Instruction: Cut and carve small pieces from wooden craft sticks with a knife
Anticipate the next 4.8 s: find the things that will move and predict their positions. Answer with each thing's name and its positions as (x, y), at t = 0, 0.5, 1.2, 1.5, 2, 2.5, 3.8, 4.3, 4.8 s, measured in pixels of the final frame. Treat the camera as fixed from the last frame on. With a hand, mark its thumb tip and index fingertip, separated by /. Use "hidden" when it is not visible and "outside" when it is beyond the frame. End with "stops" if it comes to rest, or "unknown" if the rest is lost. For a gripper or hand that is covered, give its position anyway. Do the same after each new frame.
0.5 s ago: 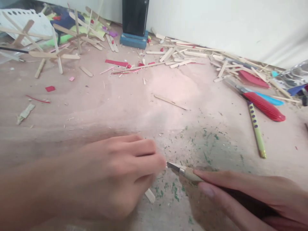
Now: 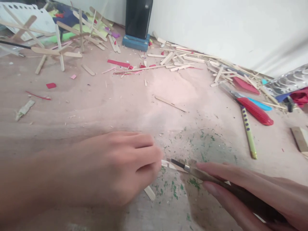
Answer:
craft knife with olive handle: hidden (218, 167) (203, 162) (192, 161) (194, 163) (193, 165) hidden outside (262, 178)
notched wooden craft stick: (168, 165) (154, 179) (157, 163) (157, 161) (158, 160) (159, 160) (164, 158) (165, 160) (167, 162)
left hand: (154, 166)/(141, 179) (144, 150)/(144, 167) (172, 185)/(151, 158) (169, 179)/(160, 148) (168, 178)/(160, 146) (167, 182)/(160, 147) (145, 149)/(156, 157) unknown

